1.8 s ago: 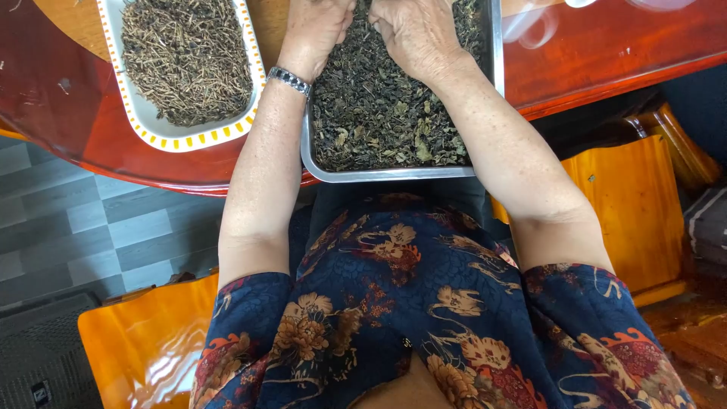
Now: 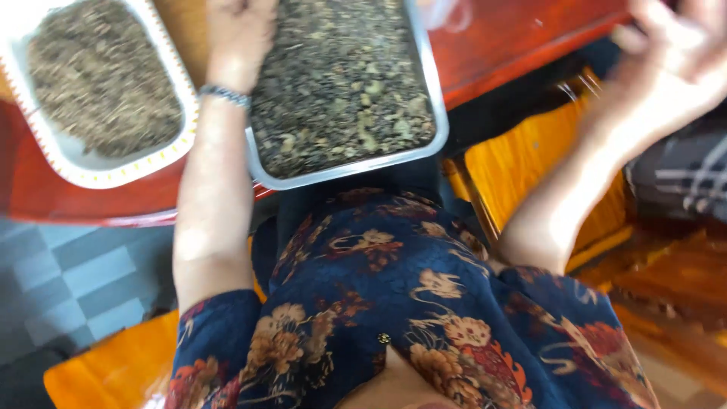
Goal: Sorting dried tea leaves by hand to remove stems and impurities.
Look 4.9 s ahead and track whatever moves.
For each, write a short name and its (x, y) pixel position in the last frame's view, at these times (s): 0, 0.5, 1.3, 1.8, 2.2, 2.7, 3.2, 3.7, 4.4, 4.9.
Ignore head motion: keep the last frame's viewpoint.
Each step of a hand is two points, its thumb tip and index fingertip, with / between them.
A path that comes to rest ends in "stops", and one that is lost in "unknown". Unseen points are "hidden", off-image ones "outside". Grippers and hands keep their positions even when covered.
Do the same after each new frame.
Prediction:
left hand: outside/(257, 18) outside/(277, 22) (294, 41)/(299, 49) (289, 24)/(296, 33) (290, 20)/(287, 21) outside/(277, 7) outside/(269, 3) outside/(270, 11) outside outside
right hand: (637, 11)/(680, 9) (721, 161)/(694, 140) (653, 109)/(669, 80) (342, 61)/(337, 40) (309, 29)/(289, 8) (304, 41)/(299, 9) (302, 38)/(298, 11) outside (292, 58)/(290, 39) (293, 48)/(293, 35)

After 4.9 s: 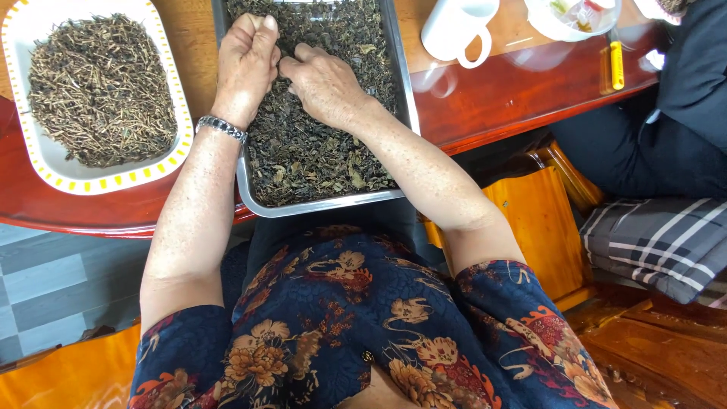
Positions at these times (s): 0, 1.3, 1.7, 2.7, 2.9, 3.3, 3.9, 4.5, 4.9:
left hand: (273, 20)/(268, 43) (282, 25)/(270, 43) (282, 26)/(270, 43) (284, 26)/(274, 45) (282, 25)/(272, 44) (280, 25)/(268, 43) (289, 34)/(277, 49) (297, 42)/(285, 48) (300, 49)/(288, 51)
right hand: (291, 90)/(292, 78) (310, 83)/(292, 80) (306, 79)/(294, 78) (288, 88)/(293, 65) (294, 84)/(293, 73) (281, 91)/(291, 76) (296, 82)/(290, 61) (296, 79)/(293, 62) (291, 80)/(292, 70)

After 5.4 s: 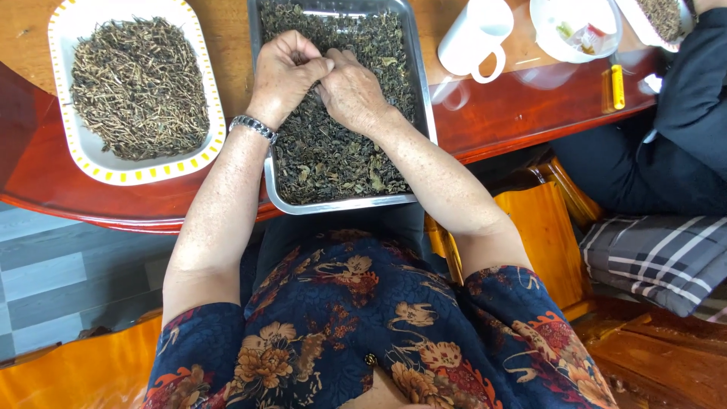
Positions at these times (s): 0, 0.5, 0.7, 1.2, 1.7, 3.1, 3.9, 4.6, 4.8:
left hand: (331, 66)/(319, 63) (331, 63)/(328, 56) (332, 60)/(330, 56) (331, 55)/(330, 58) (334, 62)/(328, 71) (335, 57)/(331, 66) (319, 51)/(328, 55) (321, 53)/(328, 51) (331, 65)/(330, 56)
right hand: (320, 86)/(322, 89) (324, 87)/(314, 76) (325, 87)/(320, 88) (322, 89)/(313, 70) (327, 87)/(318, 86) (326, 78)/(330, 89) (322, 80)/(317, 78) (342, 55)/(333, 50) (334, 53)/(329, 50)

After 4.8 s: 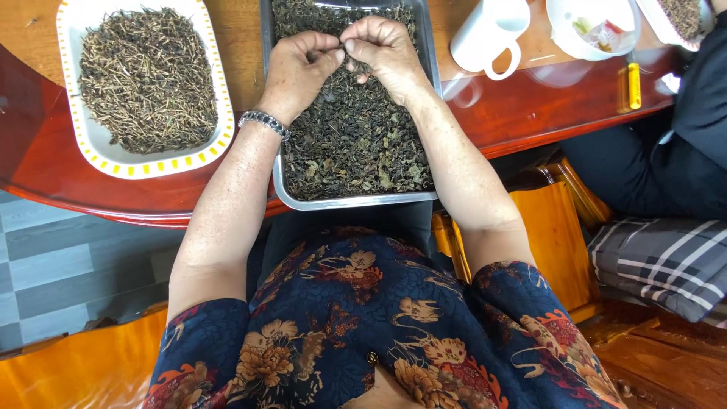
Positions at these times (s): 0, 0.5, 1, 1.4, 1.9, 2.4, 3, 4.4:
left hand: (343, 55)/(342, 46) (341, 53)/(339, 57) (334, 46)/(335, 54) (338, 44)/(333, 52) (335, 41)/(332, 52) (337, 41)/(330, 61) (330, 43)/(328, 60) (325, 30)/(318, 39)
right hand: (346, 43)/(342, 40) (342, 42)/(338, 39) (342, 45)/(340, 47) (337, 44)/(338, 50) (333, 49)/(331, 46) (336, 42)/(333, 46) (336, 44)/(335, 49) (336, 74)/(342, 51)

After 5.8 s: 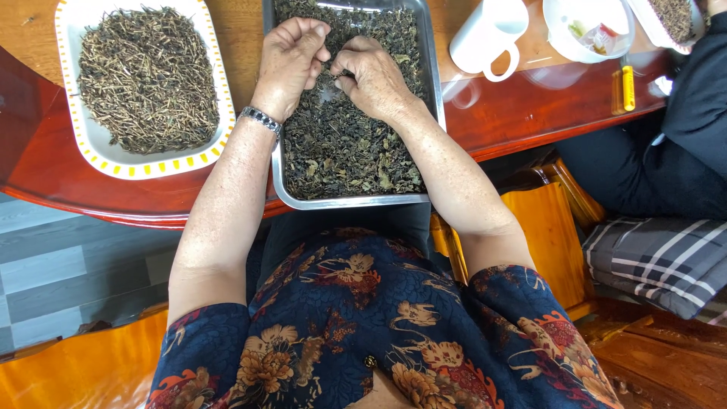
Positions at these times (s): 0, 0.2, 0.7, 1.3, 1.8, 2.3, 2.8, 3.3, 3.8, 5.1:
right hand: (338, 83)/(335, 74) (338, 82)/(336, 76) (339, 82)/(336, 75) (340, 80)/(338, 76) (335, 88)/(340, 74) (347, 77)/(338, 73) (345, 80)/(339, 73) (350, 69)/(345, 63) (353, 67)/(346, 61) (358, 71)/(347, 70)

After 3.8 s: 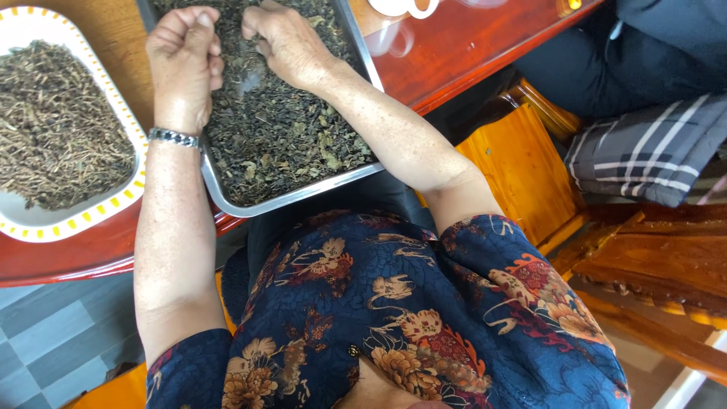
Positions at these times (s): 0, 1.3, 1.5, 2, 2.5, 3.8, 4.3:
right hand: (262, 45)/(250, 41) (269, 48)/(256, 50) (255, 50)/(254, 44) (260, 47)/(245, 49) outside/(287, 6) (251, 7)/(256, 8) (270, 33)/(260, 41)

